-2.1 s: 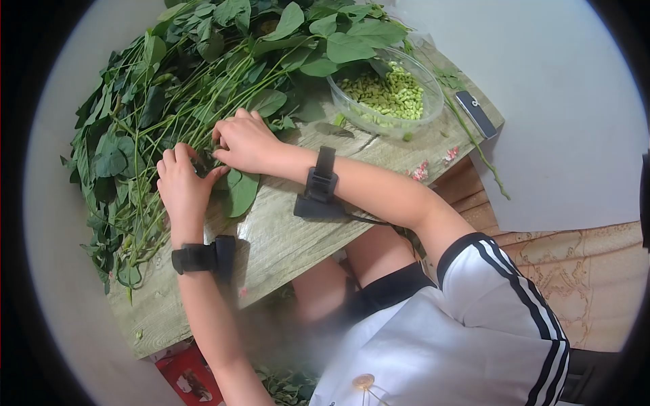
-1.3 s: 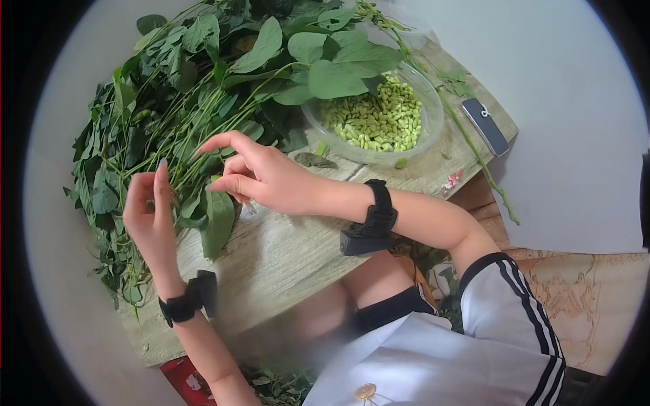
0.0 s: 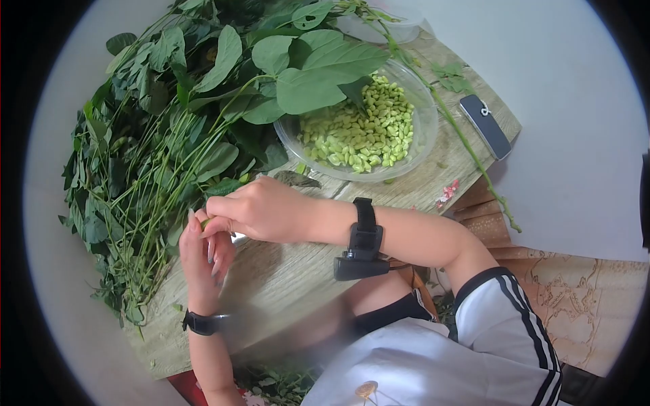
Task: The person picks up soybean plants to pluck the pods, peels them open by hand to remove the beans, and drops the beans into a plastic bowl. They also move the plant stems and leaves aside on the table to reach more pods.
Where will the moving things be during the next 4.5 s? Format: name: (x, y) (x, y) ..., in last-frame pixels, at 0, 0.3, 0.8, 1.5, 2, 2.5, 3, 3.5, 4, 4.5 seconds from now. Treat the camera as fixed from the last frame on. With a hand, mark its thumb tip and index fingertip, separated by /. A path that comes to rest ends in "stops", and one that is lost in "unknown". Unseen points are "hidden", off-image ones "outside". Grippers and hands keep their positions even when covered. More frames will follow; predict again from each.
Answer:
green soybean pod: (205, 222) (203, 220) (208, 222) (210, 225) (212, 214) (242, 244) (178, 226) (203, 224) (205, 225) (210, 216)
left hand: (183, 213)/(214, 240) (186, 219)/(213, 243) (197, 227)/(221, 231) (208, 232)/(221, 231) (202, 217)/(224, 223) (239, 244)/(247, 253) (161, 233)/(183, 229) (193, 227)/(212, 233) (196, 227)/(210, 230) (207, 222)/(221, 224)
right hand: (212, 233)/(221, 218) (214, 224)/(230, 213) (221, 228)/(218, 216) (217, 229)/(226, 224) (204, 199)/(230, 221) (209, 192)/(216, 198) (205, 228)/(211, 230) (207, 226)/(209, 226) (212, 225)/(211, 228) (220, 217)/(220, 210)

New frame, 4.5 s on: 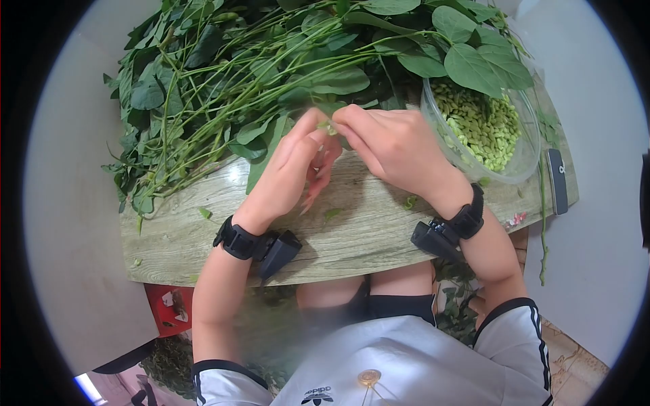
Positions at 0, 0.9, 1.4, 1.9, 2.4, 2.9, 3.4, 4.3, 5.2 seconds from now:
leafy soybean stems bunch: (297, 64) (297, 64) (297, 64) (297, 64) (282, 60) (248, 36) (253, 54) (246, 54) (259, 49)
left hand: (321, 132)/(333, 142) (294, 106)/(312, 96) (484, 99)/(496, 57) (293, 88)/(285, 33) (226, 110)/(216, 95) (177, 95)/(175, 89) (222, 107)/(219, 95) (256, 95)/(252, 64) (250, 100)/(248, 87)
right hand: (341, 134)/(349, 127) (354, 111)/(354, 105) (351, 123)/(352, 120) (346, 113)/(344, 111) (350, 102)/(342, 105) (357, 89)/(350, 77) (283, 91)/(305, 74) (295, 77)/(307, 65) (308, 75)/(299, 50)

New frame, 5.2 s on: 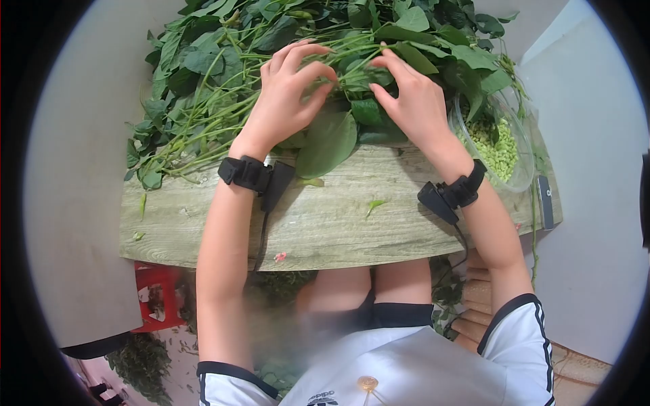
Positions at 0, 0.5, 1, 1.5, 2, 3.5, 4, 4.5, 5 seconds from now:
leafy soybean stems bunch: (340, 51) (328, 29) (309, 51) stops
soybean plant with pods: hidden (331, 100) (349, 92) (348, 92) (338, 89) (329, 98) (327, 97) (330, 94) (338, 101)
green soybean pod: hidden hidden hidden hidden hidden hidden (333, 82) (364, 74) (368, 113)
left hand: (325, 89)/(330, 78) (315, 65)/(324, 42) (346, 95)/(339, 90) (339, 106)/(326, 97) (331, 108)/(324, 74) (316, 108)/(319, 82) (319, 103)/(319, 71) (322, 99)/(318, 76) (325, 102)/(327, 89)
right hand: (378, 84)/(377, 62) (362, 33)/(348, 16) (364, 95)/(364, 90) (368, 100)/(360, 75) (355, 99)/(340, 81) (321, 99)/(324, 100) (330, 80)/(333, 85) (354, 77)/(347, 81) (362, 123)/(356, 116)

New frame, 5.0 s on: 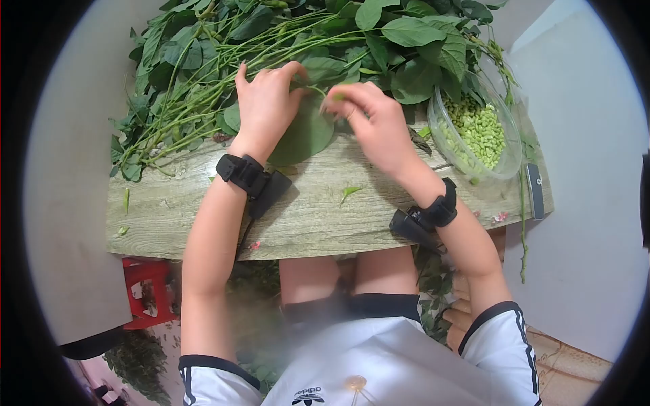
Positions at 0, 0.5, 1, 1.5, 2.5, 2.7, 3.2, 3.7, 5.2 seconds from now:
green soybean pod: (338, 97) (367, 109) (380, 128) (377, 117) (363, 120) (364, 120) (364, 122) (369, 125) (371, 125)
left hand: (298, 89)/(301, 76) (316, 87)/(309, 73) (371, 118)/(365, 146) (364, 107)/(358, 144) (356, 117)/(364, 138) (360, 116)/(367, 135) (360, 121)/(365, 139) (368, 123)/(366, 150) (366, 115)/(365, 132)
right hand: (332, 108)/(326, 100) (364, 122)/(365, 104) (374, 136)/(375, 102) (377, 131)/(383, 121) (377, 138)/(375, 122) (379, 139)/(376, 123) (380, 140)/(377, 126) (387, 137)/(384, 124) (374, 137)/(377, 144)

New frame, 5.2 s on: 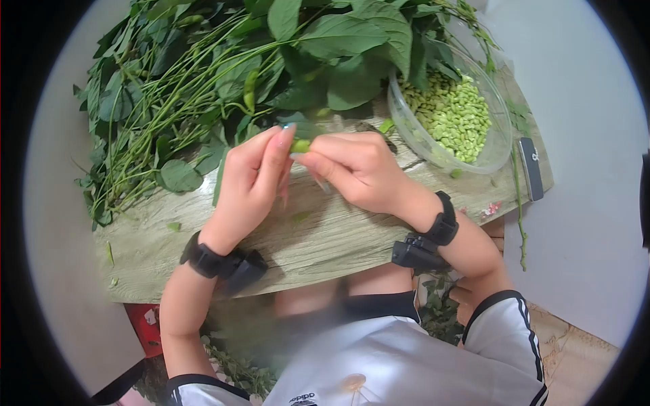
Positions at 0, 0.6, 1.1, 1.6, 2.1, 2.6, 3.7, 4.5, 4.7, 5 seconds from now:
green soybean pod: (300, 146) (289, 129) (269, 116) (302, 161) (299, 152) (298, 152) (296, 154) (296, 153) (296, 152) (292, 148)
left hand: (288, 138)/(295, 156) (271, 127)/(289, 162) (249, 112)/(264, 158) (286, 145)/(293, 196) (285, 155)/(319, 153) (288, 157)/(317, 148) (288, 157)/(318, 156) (290, 153)/(317, 156) (292, 154)/(317, 151) (288, 152)/(313, 144)
right hand: (303, 163)/(313, 167) (302, 179)/(300, 177) (304, 169)/(303, 139) (314, 165)/(294, 135) (313, 166)/(300, 138) (312, 169)/(303, 142) (312, 169)/(307, 148) (317, 163)/(309, 146) (316, 161)/(307, 145) (318, 157)/(301, 141)

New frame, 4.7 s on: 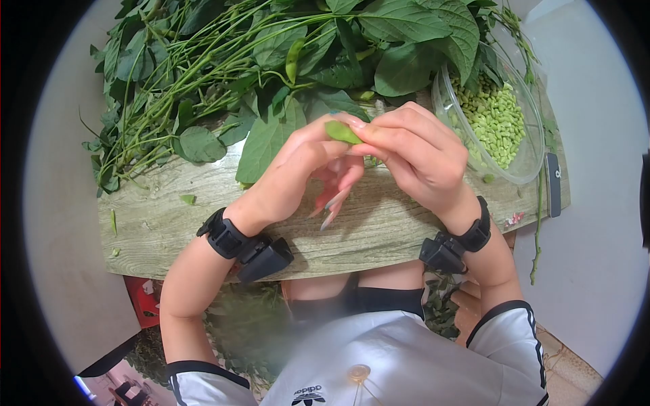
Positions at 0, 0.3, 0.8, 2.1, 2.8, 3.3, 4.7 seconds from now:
green soybean pod: (343, 133) (339, 128) (334, 121) (344, 122) (339, 118) (395, 150) hidden
green soybean pod: (292, 60) (292, 60) (292, 60) (292, 60) (292, 60) (292, 60) (315, 84)
left hand: (341, 134)/(364, 135) (335, 132)/(359, 127) (334, 130)/(351, 143) (337, 126)/(341, 149) (322, 117)/(329, 134) (357, 177)/(359, 164) (290, 85)/(293, 76)
right hand: (365, 146)/(364, 127) (367, 142)/(356, 121) (370, 137)/(347, 110) (357, 138)/(339, 106) (406, 105)/(379, 73) (549, 94)/(539, 61) (341, 90)/(341, 89)

